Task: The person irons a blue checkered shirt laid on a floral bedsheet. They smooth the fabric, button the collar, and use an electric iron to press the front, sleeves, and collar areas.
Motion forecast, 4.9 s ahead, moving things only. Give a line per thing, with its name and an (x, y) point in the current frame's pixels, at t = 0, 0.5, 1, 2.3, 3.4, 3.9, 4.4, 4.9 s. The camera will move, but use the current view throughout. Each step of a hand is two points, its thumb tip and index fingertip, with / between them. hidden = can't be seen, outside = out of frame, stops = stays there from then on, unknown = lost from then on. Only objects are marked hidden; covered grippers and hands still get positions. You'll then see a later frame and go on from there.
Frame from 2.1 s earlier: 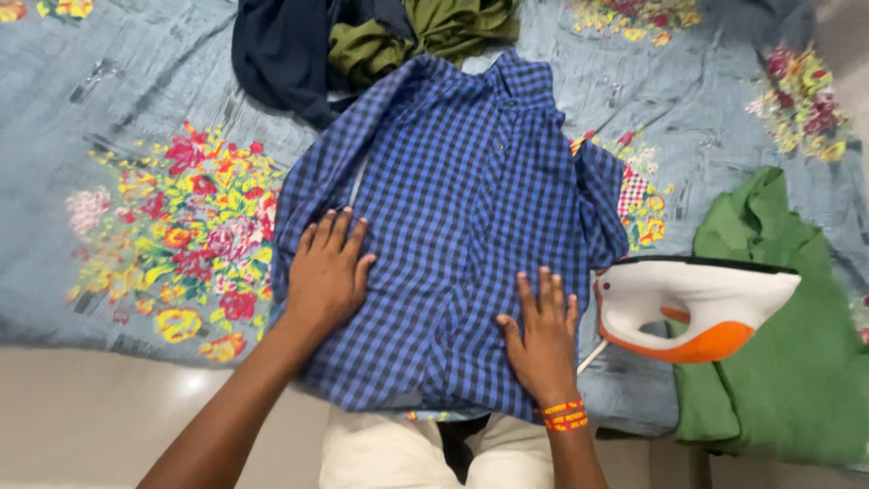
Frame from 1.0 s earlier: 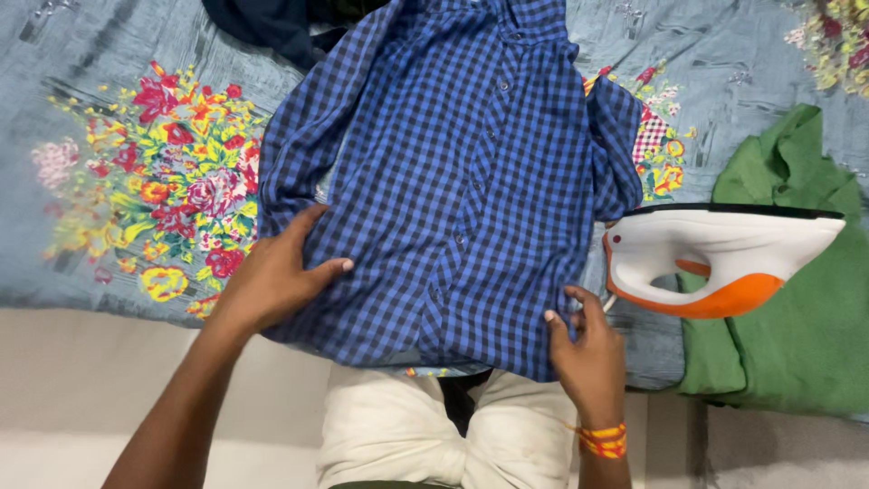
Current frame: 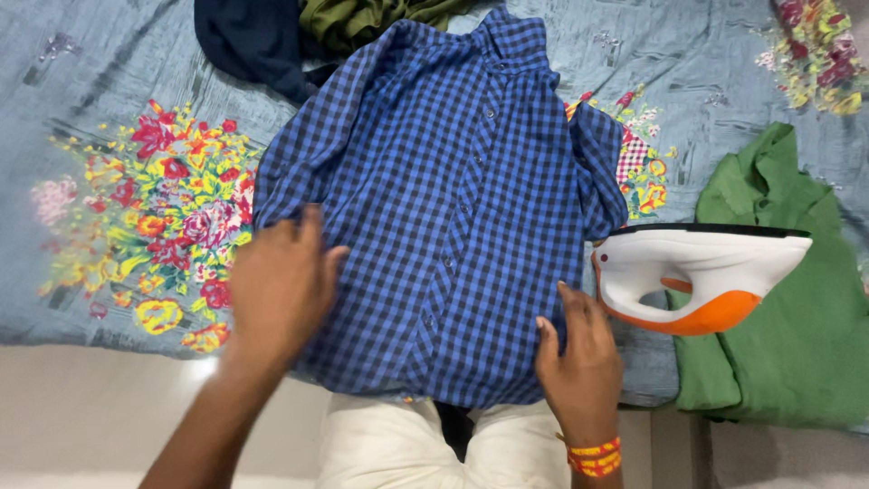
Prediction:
white and orange electric iron: (693, 277) (693, 277) (693, 277) (693, 277) (693, 277) (693, 277) (695, 233) (519, 257)
left hand: (342, 251)/(311, 207) (517, 223)/(520, 189) (591, 210)/(580, 175) (525, 205)/(543, 186) (524, 207)/(540, 177) (517, 254)/(526, 221) (514, 285)/(528, 239) (470, 222)/(474, 182)
right hand: (547, 319)/(568, 285) (555, 262)/(577, 237) (555, 231)/(579, 203) (556, 216)/(569, 192) (558, 174)/(595, 141) (547, 291)/(562, 290) (646, 252)/(717, 239) (532, 226)/(546, 184)

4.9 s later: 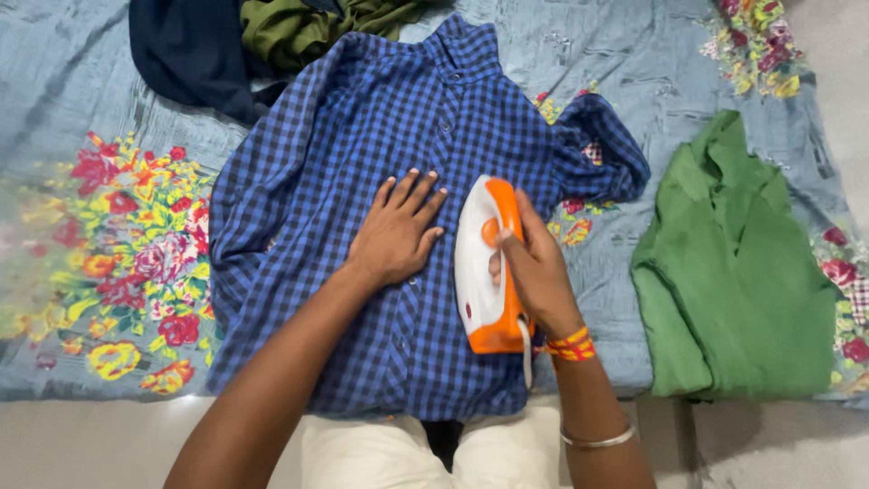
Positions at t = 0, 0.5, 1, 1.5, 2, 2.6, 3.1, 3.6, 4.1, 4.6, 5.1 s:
white and orange electric iron: (490, 265) (497, 195) (508, 277) (479, 247) (493, 175) (478, 229) (454, 316) (376, 182) (337, 181) (339, 180) (273, 298)
left hand: (442, 230)/(443, 189) (440, 230)/(443, 192) (431, 226)/(441, 188) (432, 222)/(441, 185) (430, 223)/(440, 188) (428, 221)/(439, 186) (427, 220)/(435, 184) (326, 185)/(342, 139) (310, 145)/(318, 119) (292, 141)/(317, 127) (271, 136)/(306, 118)
right hand: (503, 232)/(513, 188) (508, 152)/(512, 115) (532, 240)/(540, 201) (494, 207)/(502, 163) (514, 129)/(520, 96) (504, 194)/(507, 154) (479, 286)/(484, 240) (396, 159)/(406, 114) (352, 151)/(355, 132) (358, 146)/(370, 103) (300, 285)/(316, 231)

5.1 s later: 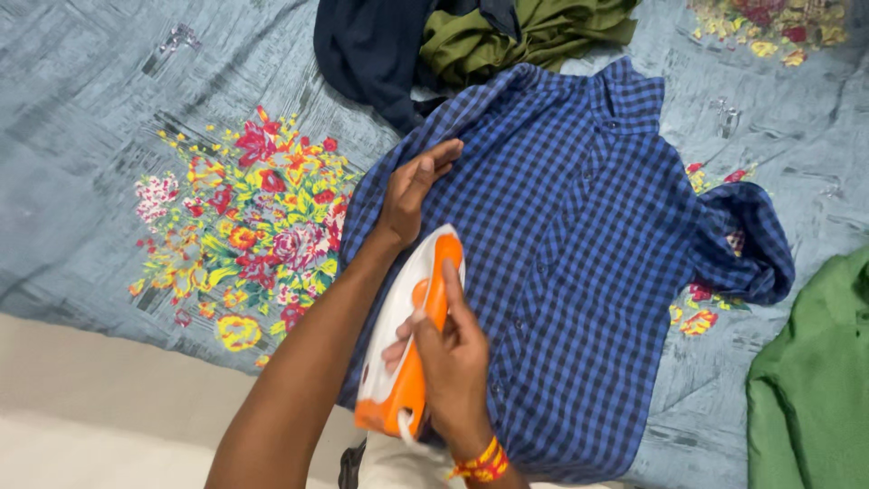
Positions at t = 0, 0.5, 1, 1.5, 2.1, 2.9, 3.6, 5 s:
white and orange electric iron: (411, 333) (536, 138) (473, 299) (504, 216) (497, 220) (499, 236) (662, 177) (652, 109)
left hand: (426, 158)/(454, 143) (440, 159)/(456, 144) (450, 168)/(461, 153) (460, 182)/(468, 165) (461, 187)/(469, 169) (467, 199)/(474, 177) (587, 176)/(590, 126) (588, 184)/(601, 146)
right hand: (420, 314)/(444, 262) (557, 96)/(583, 59) (485, 285)/(499, 232) (520, 171)/(527, 147) (519, 177)/(546, 140) (515, 197)/(541, 159) (667, 146)/(667, 117) (665, 58)/(650, 58)

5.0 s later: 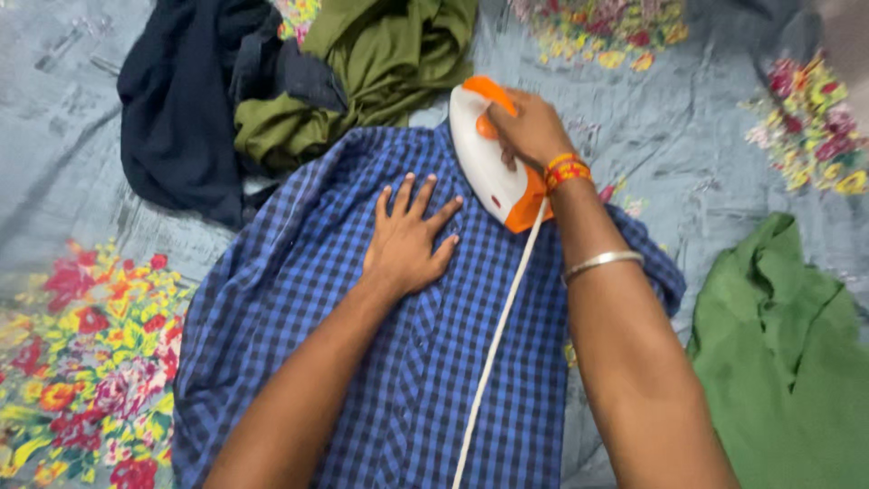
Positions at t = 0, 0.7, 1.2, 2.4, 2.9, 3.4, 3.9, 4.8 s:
blue checkered shirt: (401, 326) (401, 326) (401, 326) (401, 326) (401, 326) (401, 326) (401, 326) (375, 351)
white and orange electric iron: (497, 153) (504, 166) (525, 214) (476, 394) (521, 341) (461, 464) outside outside
left hand: (456, 240)/(459, 199) (453, 237)/(458, 197) (449, 235)/(454, 197) (423, 348)/(425, 302) (422, 354)/(424, 303) (421, 356)/(424, 304) (422, 350)/(425, 300) (572, 321)/(584, 305)
right hand: (489, 106)/(481, 106) (497, 116)/(485, 116) (513, 164)/(502, 174) (494, 335)/(496, 285) (547, 292)/(558, 248) (482, 398)/(498, 342) outside/(583, 426) outside

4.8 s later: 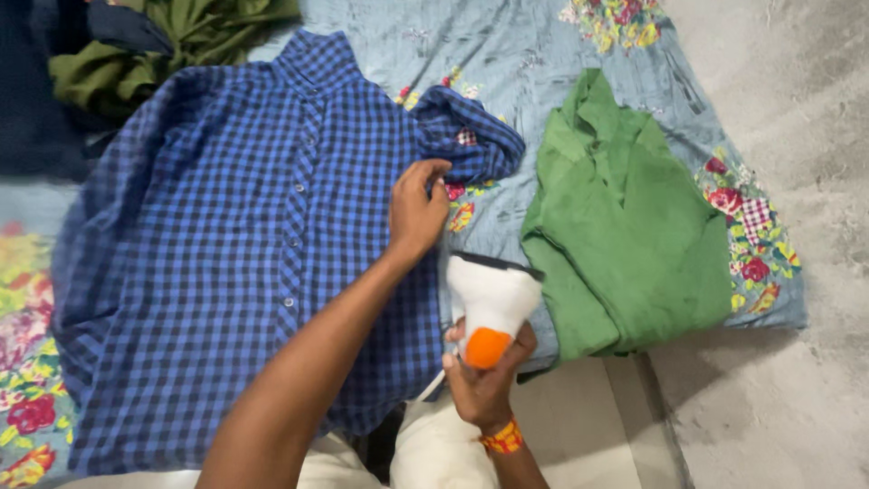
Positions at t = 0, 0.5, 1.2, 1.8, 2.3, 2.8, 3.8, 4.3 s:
blue checkered shirt: (272, 251) (274, 248) (268, 238) (281, 240) (284, 246) (295, 251) (304, 249) (302, 245)
white and orange electric iron: (492, 306) (499, 270) (504, 258) stops
left hand: (438, 182)/(445, 166) (434, 184)/(445, 174) (460, 126)/(451, 77) (445, 108)/(451, 86) (387, 66)/(380, 35) (267, 172)/(265, 181) (260, 337)/(265, 305) (194, 302)/(196, 282)
right hand: (452, 356)/(509, 315) (461, 318)/(513, 289) (527, 145)/(532, 127) (474, 94)/(474, 83) (462, 85)/(461, 65) (197, 90)/(188, 43) (387, 216)/(397, 202) (392, 225)/(396, 204)

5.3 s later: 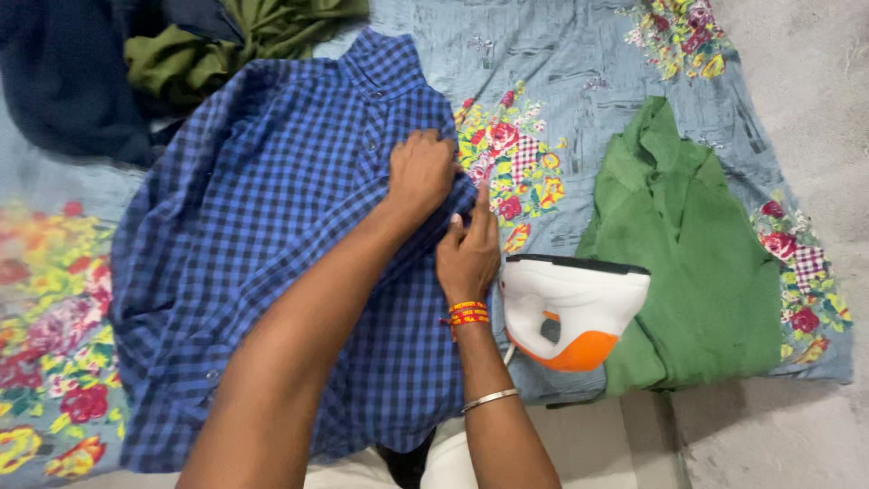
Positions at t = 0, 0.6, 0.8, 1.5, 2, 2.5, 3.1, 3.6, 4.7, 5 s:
blue checkered shirt: (312, 258) (310, 255) (312, 255) (312, 245) (317, 254) (325, 237) (324, 245) (320, 275) (305, 297) (319, 277)
left hand: (456, 168)/(445, 158) (422, 108)/(407, 116) (449, 133)/(434, 120) (466, 118)/(459, 83) (439, 102)/(431, 108) (458, 94)/(448, 105) (442, 144)/(450, 125) (325, 328)/(312, 274) (185, 248)/(177, 215) (264, 270)/(251, 246)
right hand: (456, 219)/(484, 188) (455, 225)/(489, 190) (447, 228)/(471, 192) (452, 237)/(496, 194) (448, 241)/(465, 200) (449, 237)/(474, 195) (446, 236)/(454, 187) (390, 262)/(385, 228) (201, 363)/(246, 283) (331, 361)/(353, 319)

